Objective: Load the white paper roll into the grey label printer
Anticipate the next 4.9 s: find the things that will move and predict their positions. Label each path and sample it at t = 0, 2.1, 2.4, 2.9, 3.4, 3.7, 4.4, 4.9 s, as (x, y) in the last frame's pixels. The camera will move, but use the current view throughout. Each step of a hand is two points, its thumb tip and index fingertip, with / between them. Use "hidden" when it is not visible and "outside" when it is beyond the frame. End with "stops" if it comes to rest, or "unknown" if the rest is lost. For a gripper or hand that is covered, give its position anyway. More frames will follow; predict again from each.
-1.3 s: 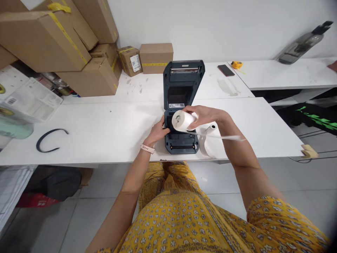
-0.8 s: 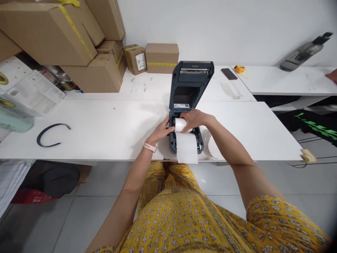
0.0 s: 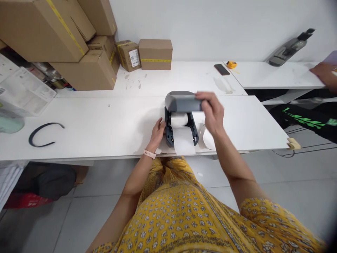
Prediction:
grey label printer: (182, 118) (182, 121) (183, 120) (183, 120) (183, 120) (187, 116) (181, 108) (181, 108)
left hand: (165, 119)/(162, 117) (186, 149)/(184, 161) (172, 149)/(178, 161) (167, 139)/(164, 129) (170, 141)/(164, 128) (166, 127)/(161, 112) (169, 123)/(165, 113) (169, 123)/(166, 114)
right hand: (206, 101)/(193, 96) (200, 139)/(198, 126) (192, 137)/(186, 128) (190, 136)/(186, 126) (201, 139)/(201, 124) (210, 128)/(206, 107) (191, 79)/(211, 46) (178, 111)/(174, 105)

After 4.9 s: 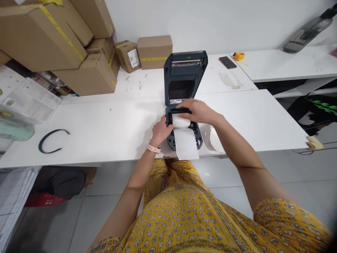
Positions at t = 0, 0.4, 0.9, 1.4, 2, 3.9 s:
large white paper roll: (181, 121) (181, 121) (196, 115) (213, 96) (205, 104) (205, 104)
left hand: (170, 125)/(167, 116) (170, 126)/(169, 119) (170, 126)/(170, 119) (169, 126)/(169, 120) (169, 126)/(169, 120) (173, 131)/(177, 116)
right hand: (179, 114)/(174, 107) (177, 128)/(172, 114) (200, 125)/(185, 108) (212, 95)/(212, 86) (215, 114)/(214, 106) unknown

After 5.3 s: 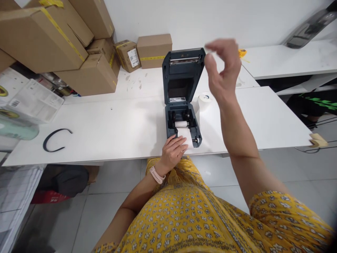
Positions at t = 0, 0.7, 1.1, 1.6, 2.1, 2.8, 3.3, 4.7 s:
grey label printer: (182, 107) (184, 120) (183, 122) (183, 122) (182, 122) (183, 123) (182, 122) (183, 106)
left hand: (186, 148)/(188, 148) (184, 152)/(188, 152) (185, 156)/(188, 155) (182, 150)/(180, 140) (177, 156)/(174, 148) (189, 149)/(187, 157) (163, 144)/(167, 142) (173, 123)/(167, 110)
right hand: (205, 59)/(199, 54) (203, 129)/(194, 118) (197, 143)/(193, 133) (198, 150)/(192, 135) (200, 151)/(195, 134) (199, 145)/(191, 132) (191, 138)/(185, 131) (197, 99)/(190, 95)

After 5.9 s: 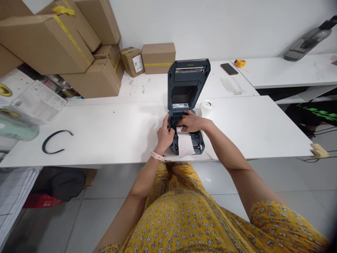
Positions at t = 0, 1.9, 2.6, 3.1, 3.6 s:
grey label printer: (186, 112) (185, 114) (187, 114) (184, 116) (182, 127)
large white paper roll: (206, 109) hidden (183, 125) stops
small white paper roll: (183, 130) hidden hidden (209, 126) (209, 126)
left hand: (171, 130)/(169, 114) (173, 130)/(169, 113) (174, 130)/(173, 117) (173, 129)/(173, 116) (163, 128)/(162, 122)

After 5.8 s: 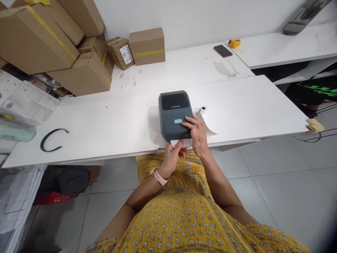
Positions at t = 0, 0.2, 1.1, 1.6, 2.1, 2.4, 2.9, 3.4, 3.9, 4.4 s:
grey label printer: (176, 116) (176, 116) (176, 115) (178, 109) (174, 101) stops
large white paper roll: (175, 112) (175, 112) (175, 112) (175, 112) (175, 112) (175, 112) (174, 112) (191, 97) (198, 92) (193, 97)
left hand: (184, 138)/(185, 149) (183, 140)/(185, 150) (163, 133)/(159, 122) (150, 112)/(150, 97) (168, 116)/(160, 104) (166, 118)/(161, 105) (165, 118)/(165, 114) stops
right hand: (193, 129)/(181, 122) (185, 126)/(176, 121) (197, 129)/(195, 115) (204, 99)/(193, 83) (187, 41)/(187, 23) (173, 92)/(169, 89) (172, 120)/(164, 106) (194, 107)/(176, 86) (200, 94)/(193, 82) (192, 104)/(188, 92)

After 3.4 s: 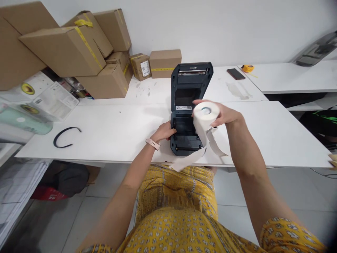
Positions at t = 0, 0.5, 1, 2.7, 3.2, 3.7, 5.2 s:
large white paper roll: (206, 116) (212, 111) (205, 114) stops
small white paper roll: (213, 129) (213, 129) (213, 129) hidden (188, 126) (187, 127) (186, 132)
left hand: (175, 132)/(176, 129) (175, 132)/(176, 128) (174, 132)/(176, 128) (175, 129)/(171, 116) (179, 139)/(182, 122) (184, 139)/(184, 132) (187, 161)/(191, 162)
right hand: (209, 127)/(191, 103) (214, 114)/(208, 101) (203, 121)/(200, 108) unknown

